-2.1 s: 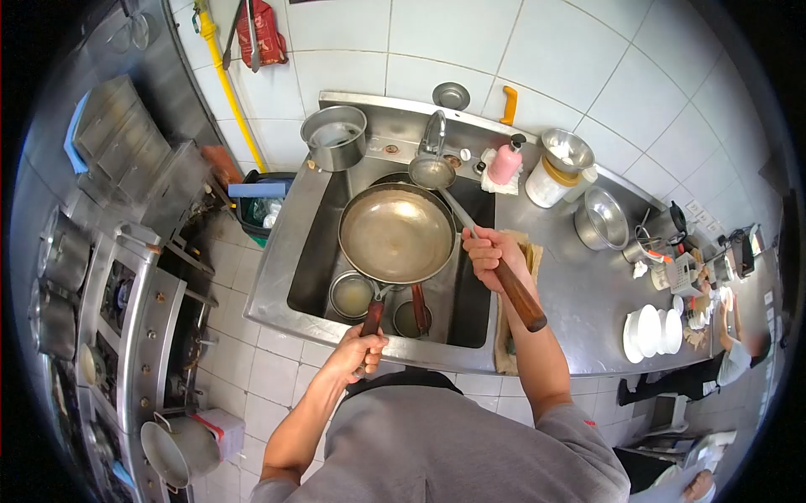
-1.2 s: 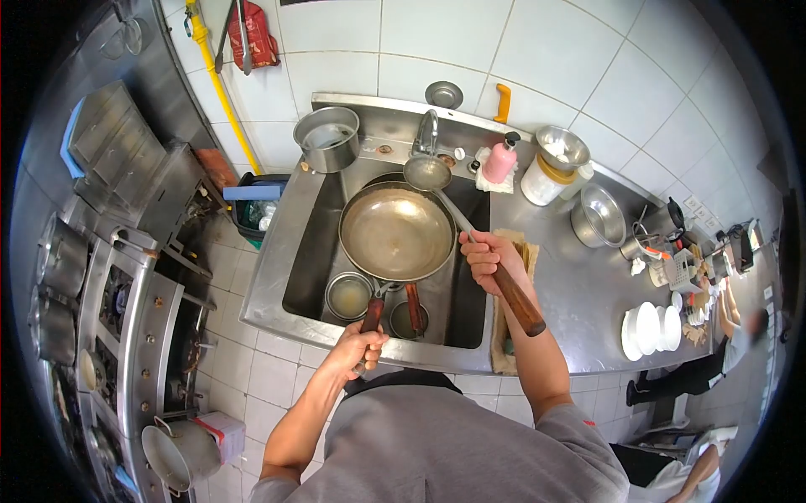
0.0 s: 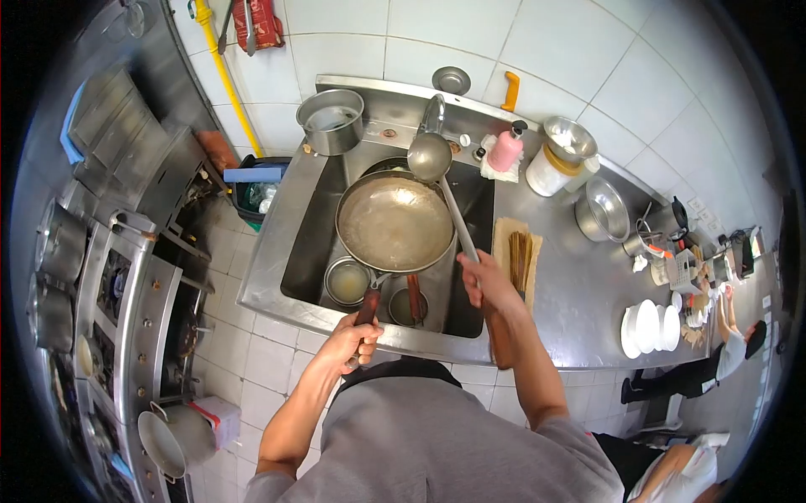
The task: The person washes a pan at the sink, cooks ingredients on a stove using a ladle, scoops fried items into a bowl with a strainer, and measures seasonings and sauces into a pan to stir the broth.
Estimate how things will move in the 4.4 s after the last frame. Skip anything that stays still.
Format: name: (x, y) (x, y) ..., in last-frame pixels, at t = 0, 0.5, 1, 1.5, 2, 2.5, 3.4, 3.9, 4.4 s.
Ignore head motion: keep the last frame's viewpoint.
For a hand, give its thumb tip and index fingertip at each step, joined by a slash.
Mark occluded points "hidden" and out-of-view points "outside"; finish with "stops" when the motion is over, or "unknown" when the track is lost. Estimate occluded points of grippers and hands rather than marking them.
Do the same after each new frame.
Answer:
long steel ladle with wooden handle: (463, 239) (464, 222) (466, 223) (467, 222) (467, 220) (467, 221) (466, 221) (461, 256) (469, 224)
right hand: (464, 260)/(463, 263) (470, 220)/(463, 224) (470, 217)/(465, 222) (473, 217)/(464, 223) (474, 217)/(466, 223) (474, 216)/(465, 221) (474, 219)/(467, 225) (465, 290)/(467, 288) (475, 222)/(466, 226)

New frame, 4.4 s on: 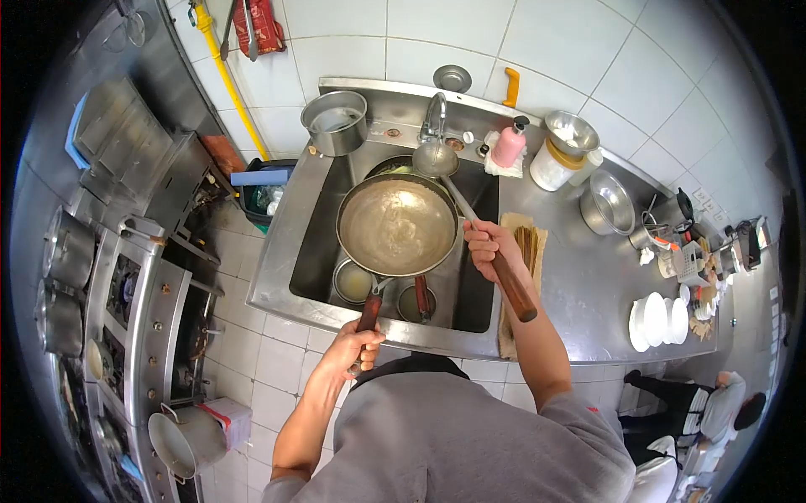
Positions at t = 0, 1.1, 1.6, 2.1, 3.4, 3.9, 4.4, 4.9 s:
long steel ladle with wooden handle: (472, 219) (473, 214) (474, 214) (474, 214) (475, 218) (471, 248) (476, 217) (475, 211)
right hand: (478, 217)/(469, 221) (479, 210)/(469, 215) (479, 211)/(471, 216) (478, 210)/(471, 215) (481, 216)/(473, 220) (474, 278)/(476, 280) (480, 217)/(473, 221) (481, 208)/(476, 213)

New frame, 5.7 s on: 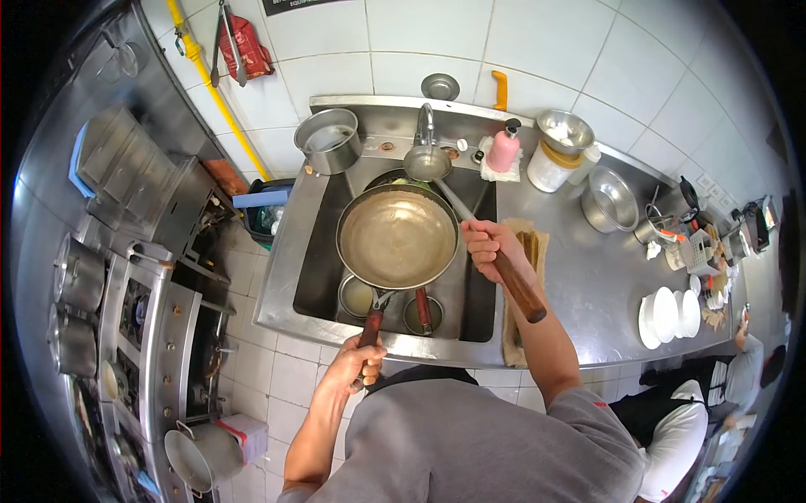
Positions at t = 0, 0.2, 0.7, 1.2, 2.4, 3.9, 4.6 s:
frying pan with dark red-brown handle: (397, 239) (399, 237) (408, 237) (417, 239) (371, 249) outside outside
long steel ladle with wooden handle: (471, 221) (475, 223) (483, 221) (492, 219) (437, 257) (158, 502) outside
left hand: (383, 347)/(377, 344) (386, 346)/(378, 344) (400, 346)/(391, 344) (419, 349)/(411, 346) (369, 360)/(361, 360) outside outside
right hand: (477, 218)/(468, 222) (479, 220)/(471, 224) (487, 218)/(483, 224) (494, 216)/(492, 221) (452, 269)/(445, 276) (168, 500)/(165, 497) outside

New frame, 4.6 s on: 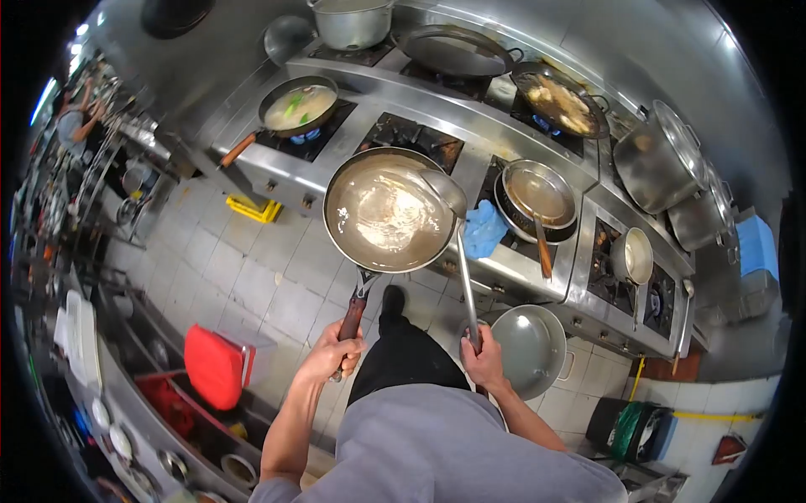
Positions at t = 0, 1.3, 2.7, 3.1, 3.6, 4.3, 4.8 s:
frying pan with dark red-brown handle: (389, 211) (404, 140) stops
long steel ladle with wooden handle: (465, 277) (429, 237) (469, 220) (463, 223) (357, 186) (313, 121) (288, 121)
left hand: (365, 343)/(357, 337) (345, 220)/(353, 223) (303, 378)/(305, 380) (297, 394)/(298, 400) (274, 428)/(275, 433) (243, 393)/(244, 395) (223, 349)/(223, 351)
right hand: (466, 337)/(472, 330) (393, 283)/(408, 284) (457, 243)/(476, 233) (447, 247)/(463, 238) (343, 222)/(350, 212) (309, 132)/(321, 131) (293, 122)/(286, 126)

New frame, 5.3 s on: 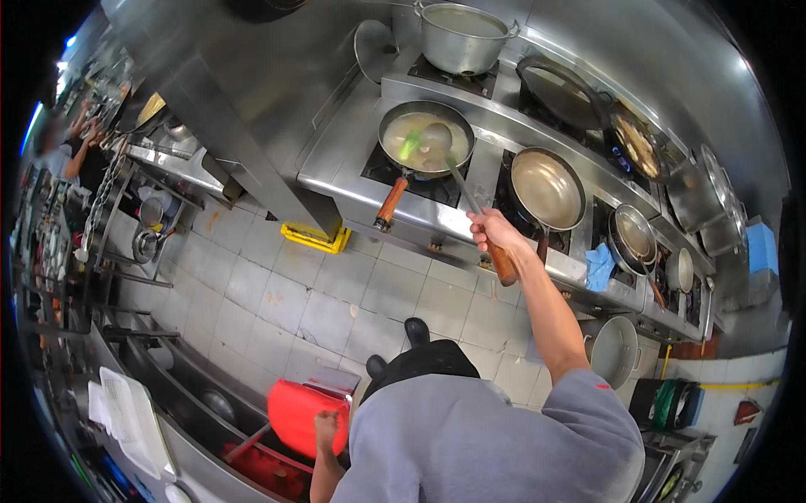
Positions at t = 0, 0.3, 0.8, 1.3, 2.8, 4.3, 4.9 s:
long steel ladle with wooden handle: (469, 197) (457, 203) (467, 193) (486, 190) (472, 197) (438, 180) (433, 180)
bok choy with mushroom: (411, 146) (405, 146) (404, 142) (403, 140) (400, 135) (396, 131) (393, 130)
right hand: (471, 212)/(471, 216) (463, 214)/(461, 221) (468, 203)/(470, 210) (483, 202)/(493, 202) (480, 210)/(478, 217) (443, 179)/(434, 186) (442, 180)/(431, 184)

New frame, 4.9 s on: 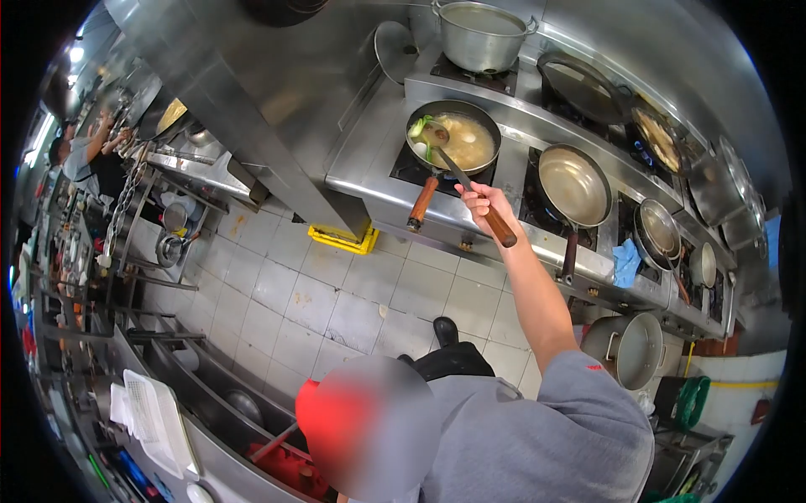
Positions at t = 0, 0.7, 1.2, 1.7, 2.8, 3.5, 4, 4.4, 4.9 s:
long steel ladle with wooden handle: (465, 180) (501, 180) (494, 186) (483, 198) (496, 195) (501, 188) (577, 295) (603, 486) outside
bok choy with mushroom: (422, 131) (453, 134) (435, 143) (429, 150) (441, 145) (456, 115) (577, 167) (662, 420) outside
left hand: (365, 417)/(365, 423) (367, 413)/(368, 418) (367, 409)/(367, 417) (375, 405)/(376, 410) (383, 366)/(384, 371) (353, 334)/(350, 340) (352, 326)/(347, 328) (439, 343)/(434, 340) (543, 419)/(542, 416)
right hand: (474, 179)/(463, 184) (517, 188)/(507, 192) (515, 197)/(505, 203) (494, 222)/(496, 225) (512, 220)/(508, 221) (519, 210)/(501, 207) (582, 348)/(564, 331) outside outside

